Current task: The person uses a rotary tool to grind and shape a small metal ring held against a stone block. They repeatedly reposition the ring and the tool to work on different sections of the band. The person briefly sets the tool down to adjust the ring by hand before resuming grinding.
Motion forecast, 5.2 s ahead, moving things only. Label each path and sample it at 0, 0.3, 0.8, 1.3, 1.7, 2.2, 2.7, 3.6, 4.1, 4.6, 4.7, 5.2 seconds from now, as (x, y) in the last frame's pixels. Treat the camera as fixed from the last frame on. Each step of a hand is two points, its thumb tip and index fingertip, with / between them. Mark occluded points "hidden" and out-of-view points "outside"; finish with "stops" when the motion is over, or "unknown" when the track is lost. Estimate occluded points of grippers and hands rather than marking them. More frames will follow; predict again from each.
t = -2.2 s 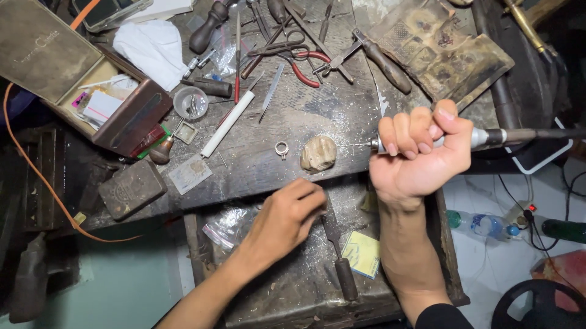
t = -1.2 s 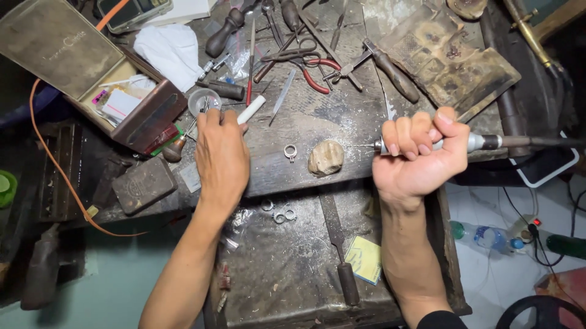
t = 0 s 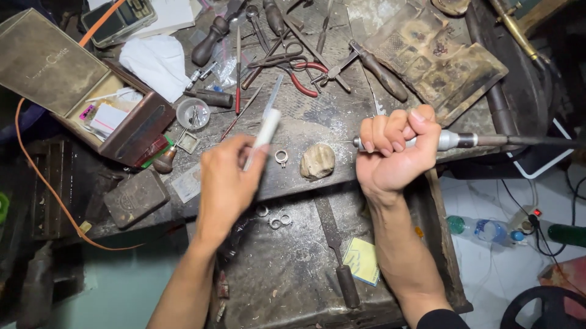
silver rotary tool handpiece: (412, 142) (416, 140) (413, 140) (406, 144) (401, 146) (394, 149) (394, 151) (397, 153) (392, 150) (395, 140) stops
silver ring: (281, 157) (281, 157) (319, 143) stops
white wax candle: (262, 140) (230, 143) stops
thin metal drill bit: (345, 142) (346, 140) (340, 143) (336, 143) (334, 143) stops
left hand: (265, 151)/(261, 147) (285, 171)/(283, 142) (320, 148)/(319, 127) (316, 148)/(321, 136) (315, 146)/(322, 138) (316, 147)/(321, 141) stops
right hand: (411, 115)/(412, 136) (413, 111)/(414, 135) (419, 109)/(404, 136) (396, 118)/(395, 141) (390, 119)/(391, 146) (376, 125)/(383, 146) (378, 127)/(384, 146) (384, 132)/(387, 150) (377, 130)/(383, 149) (378, 121)/(382, 140) (380, 121)/(379, 149) (378, 120)/(382, 143)

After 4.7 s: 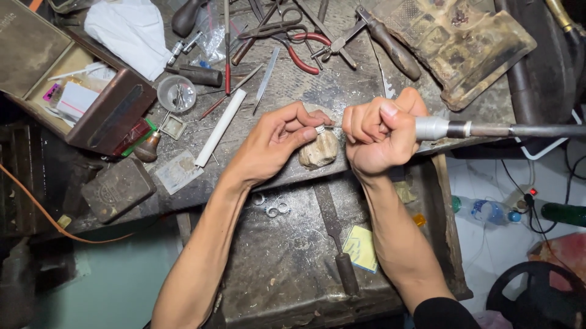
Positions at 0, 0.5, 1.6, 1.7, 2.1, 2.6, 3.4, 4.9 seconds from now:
silver rotary tool handpiece: (410, 128) (410, 127) (410, 130) (408, 130) (418, 131) (409, 129) (431, 130) (387, 149)
left hand: (318, 132)/(321, 129) (318, 132)/(320, 127) (320, 131)/(323, 127) (320, 132)/(324, 128) (320, 132)/(322, 126) (319, 133)/(321, 129) (316, 132)/(320, 123) (315, 142)/(320, 110)
right hand: (394, 104)/(391, 136) (392, 103)/(394, 130) (387, 107)/(393, 128) (384, 106)/(392, 126) (400, 107)/(400, 133) (385, 104)/(392, 126) (412, 105)/(414, 124) (325, 139)/(341, 125)

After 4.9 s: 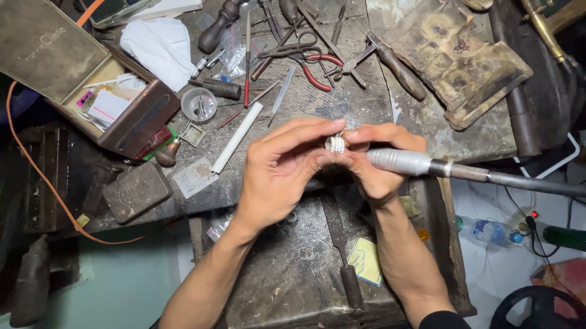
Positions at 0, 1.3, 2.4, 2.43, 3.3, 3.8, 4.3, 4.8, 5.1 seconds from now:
silver rotary tool handpiece: (396, 161) (394, 160) (393, 159) (393, 159) (408, 153) (425, 148) (429, 146) (423, 145) (423, 140)
silver ring: (336, 144) (333, 147) (329, 146) (329, 146) (321, 137) (331, 138) stops
left hand: (332, 151)/(337, 122) (328, 156)/(332, 131) (325, 158)/(325, 130) (326, 158)/(325, 130) (324, 152)/(319, 124) (332, 147)/(324, 138) (331, 145)/(329, 138) stops
right hand: (338, 150)/(353, 138) (338, 157)/(351, 140) (338, 157)/(349, 139) (337, 157)/(349, 139) (420, 131)/(372, 132) (417, 116)/(410, 146) (421, 116)/(415, 143) (410, 114)/(409, 141) (406, 112)/(407, 137)

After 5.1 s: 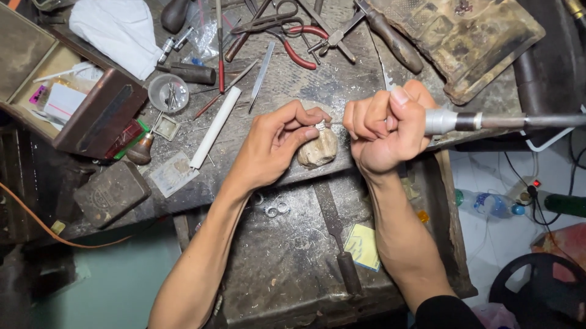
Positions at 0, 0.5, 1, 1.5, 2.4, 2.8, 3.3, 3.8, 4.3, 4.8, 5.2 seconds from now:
silver rotary tool handpiece: (418, 122) (416, 118) (410, 126) (411, 118) (480, 102) (498, 113) (367, 175) (351, 190) (344, 198) (344, 190) (345, 187)
silver ring: (320, 125) (319, 126) (319, 125) (318, 126) (315, 126) (286, 148) (275, 157) stops
small metal chuck key: (317, 48) (317, 48) (317, 48) (317, 48) (317, 48) (317, 48) (317, 48) (317, 48) (315, 54) (312, 60) (395, 139)
thin metal drill bit: (335, 122) (334, 123) (331, 124) (332, 124) (384, 86) (417, 92) (307, 167) (284, 189) (279, 195) (282, 183) (281, 181)
left hand: (318, 131)/(317, 128) (318, 131)/(317, 127) (318, 132)/(316, 127) (317, 132)/(314, 129) (314, 142)/(310, 121) (296, 165)/(288, 142) (320, 198)/(316, 164) (305, 188)/(303, 188) (294, 192)/(288, 196) (310, 197)/(300, 166) (309, 197)/(301, 167)
right hand: (398, 91)/(400, 119) (389, 90)/(397, 115) (383, 95)/(390, 124) (387, 90)/(395, 113) (536, 69)/(495, 82) outside/(477, 75) (347, 153)/(344, 166) (314, 221)/(325, 241) (320, 59)/(310, 51) (304, 68)/(294, 58) (396, 145)/(387, 137)

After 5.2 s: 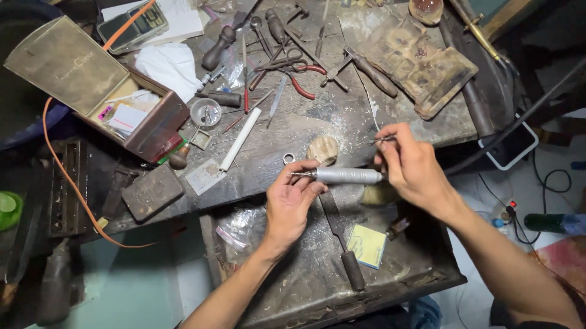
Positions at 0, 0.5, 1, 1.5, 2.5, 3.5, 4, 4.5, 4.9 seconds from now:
silver rotary tool handpiece: (348, 175) (344, 190) (343, 188) (341, 178) (328, 173) (355, 194) (349, 201) stops
small metal chuck key: (383, 140) (375, 147) (369, 155) (324, 171) (303, 158) (322, 182) hidden hidden hidden
thin metal drill bit: (298, 174) (297, 191) (296, 185) (291, 177) (286, 171) (275, 154) (269, 146) stops
left hand: (320, 184)/(313, 162) (345, 204)/(338, 193) (336, 199)/(335, 181) (301, 182)/(301, 175) (299, 168)/(301, 172) (269, 161)/(268, 163) (255, 153)/(249, 147) (231, 150)/(233, 146) (222, 160)/(217, 143)
right hand: (383, 145)/(377, 139) (373, 149)/(368, 146) (368, 156)/(365, 154) (322, 174)/(319, 174) (322, 165)/(301, 162) (336, 195)/(322, 188) (329, 208)/(317, 203) (334, 213)/(316, 205) (336, 217)/(318, 208)

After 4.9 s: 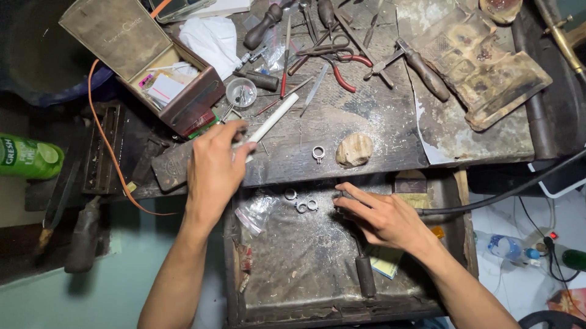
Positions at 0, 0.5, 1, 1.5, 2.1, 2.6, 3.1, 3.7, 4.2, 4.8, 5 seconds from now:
thin metal drill bit: (300, 135) (300, 135) (300, 135) (300, 135) (300, 135) (300, 135) (300, 135) hidden hidden (312, 144) hidden
left hand: (251, 143)/(248, 126) (232, 104)/(235, 95) (240, 91)/(232, 88) (241, 93)/(238, 93) (277, 132)/(280, 125) (278, 139)/(277, 129) (282, 139)/(279, 133) (299, 141)/(300, 124) (300, 135)/(303, 113) (305, 138)/(304, 114) (306, 139)/(300, 108)

